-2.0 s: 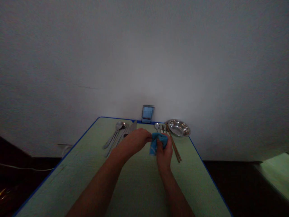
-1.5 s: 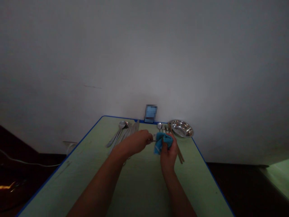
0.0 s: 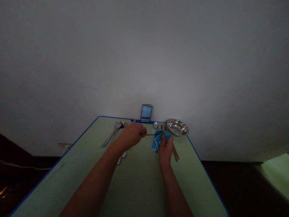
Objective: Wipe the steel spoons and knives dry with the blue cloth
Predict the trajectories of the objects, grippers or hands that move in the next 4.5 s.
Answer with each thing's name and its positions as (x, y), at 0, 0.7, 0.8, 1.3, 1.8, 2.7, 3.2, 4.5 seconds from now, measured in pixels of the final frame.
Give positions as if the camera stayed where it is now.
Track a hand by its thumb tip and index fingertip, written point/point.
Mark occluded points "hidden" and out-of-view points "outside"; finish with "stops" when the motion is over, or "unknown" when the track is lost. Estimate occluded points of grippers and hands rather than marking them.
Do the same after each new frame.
blue cloth: (160, 140) (158, 140) (160, 139) (171, 138) (170, 137) stops
small steel spoon: (148, 134) (148, 129) (149, 129) (150, 133) (158, 133) stops
left hand: (144, 134)/(145, 136) (142, 128)/(142, 130) (142, 129)/(143, 131) (149, 135)/(148, 135) (158, 133)/(157, 134) (161, 130)/(160, 129) (160, 131)/(158, 129) (156, 131)/(154, 131)
right hand: (164, 135)/(163, 136) (162, 136)/(161, 133) (164, 135)/(163, 134) (175, 134)/(171, 133) unknown

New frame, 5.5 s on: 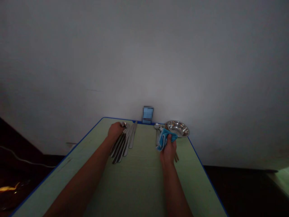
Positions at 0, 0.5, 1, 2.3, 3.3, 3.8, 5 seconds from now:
blue cloth: (166, 138) (166, 138) (166, 138) (165, 138) (160, 137) (157, 137) (155, 136)
long steel serving spoon: hidden hidden (116, 129) (117, 131) (134, 131) (139, 136) (138, 145)
left hand: (125, 128)/(122, 128) (120, 130)/(116, 131) (120, 128)/(116, 129) (121, 127)/(118, 130) (141, 126)/(140, 131) (149, 133)/(146, 136) (148, 139)/(148, 144)

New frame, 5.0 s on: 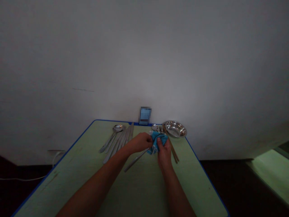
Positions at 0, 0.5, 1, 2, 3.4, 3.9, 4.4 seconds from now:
blue cloth: (158, 140) (156, 140) (157, 139) (159, 137) (151, 136) (152, 135) (154, 129)
long steel serving spoon: (143, 153) (142, 152) (136, 144) (134, 147) hidden hidden (143, 132)
left hand: (150, 145)/(151, 149) (151, 143)/(149, 148) (146, 138)/(145, 143) (146, 137)/(144, 144) (143, 136)/(141, 141) (145, 135)/(142, 140) (146, 132)/(145, 138)

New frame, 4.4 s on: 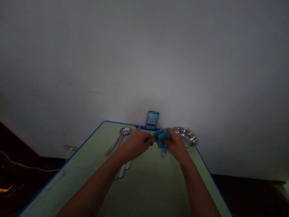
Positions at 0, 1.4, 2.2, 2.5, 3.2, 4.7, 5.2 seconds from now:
long steel serving spoon: (150, 140) (140, 142) (140, 142) (141, 143) (146, 148) (147, 151) (144, 150)
left hand: (153, 140)/(151, 146) (154, 138)/(151, 143) (155, 139)/(150, 144) (156, 137)/(152, 143) (156, 143)/(156, 150) (156, 144)/(155, 153) (155, 144)/(152, 155)
right hand: (162, 138)/(160, 133) (164, 138)/(160, 126) (165, 139)/(158, 131) (165, 134)/(162, 130) (166, 131)/(164, 130) (163, 132)/(165, 131) (166, 136)/(163, 131)

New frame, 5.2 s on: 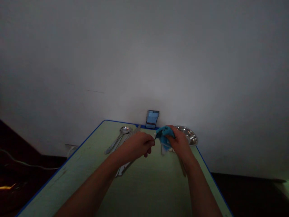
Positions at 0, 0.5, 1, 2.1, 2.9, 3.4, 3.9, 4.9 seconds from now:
blue cloth: (165, 136) (173, 130) (163, 136) (152, 142) (152, 145) (152, 147) (152, 148) (154, 150)
long steel serving spoon: (144, 149) (148, 144) (153, 142) (153, 138) (148, 132) (145, 129) (142, 126) (137, 123)
left hand: (155, 143)/(152, 153) (157, 137)/(156, 143) (156, 135)/(156, 137) (152, 127)/(149, 130) (148, 122)/(144, 126) (143, 119)/(140, 124) (139, 117)/(135, 121) (134, 114)/(132, 117)
right hand: (165, 134)/(162, 130) (173, 126)/(171, 128) (164, 130)/(160, 134) (151, 135)/(152, 139) (150, 138)/(150, 141) (150, 140)/(151, 143) (150, 141)/(151, 145) (151, 145)/(153, 148)

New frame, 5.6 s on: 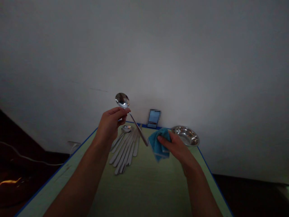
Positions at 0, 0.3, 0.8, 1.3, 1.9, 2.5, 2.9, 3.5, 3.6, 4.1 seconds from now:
blue cloth: (159, 143) (158, 137) (155, 138) (156, 139) (153, 142) (152, 143) (152, 144) (152, 146) stops
long steel serving spoon: (133, 119) (142, 127) (154, 136) (156, 138) (154, 136) (150, 131) (148, 128) (144, 124) (143, 123) (138, 119)
left hand: (131, 111)/(129, 113) (141, 116)/(139, 121) (154, 126)/(149, 132) (154, 130)/(150, 135) (153, 124)/(148, 131) (149, 122)/(144, 127) (145, 120)/(141, 124) (141, 115)/(138, 119) (140, 115)/(138, 117) (134, 111)/(132, 113)
right hand: (158, 137)/(156, 139) (159, 131)/(156, 133) (157, 131)/(154, 136) (153, 134)/(152, 135) (152, 135)/(151, 134) (151, 137)/(151, 138) (151, 138)/(151, 140) (151, 140)/(151, 142) (151, 140)/(151, 143) (151, 143)/(152, 146)

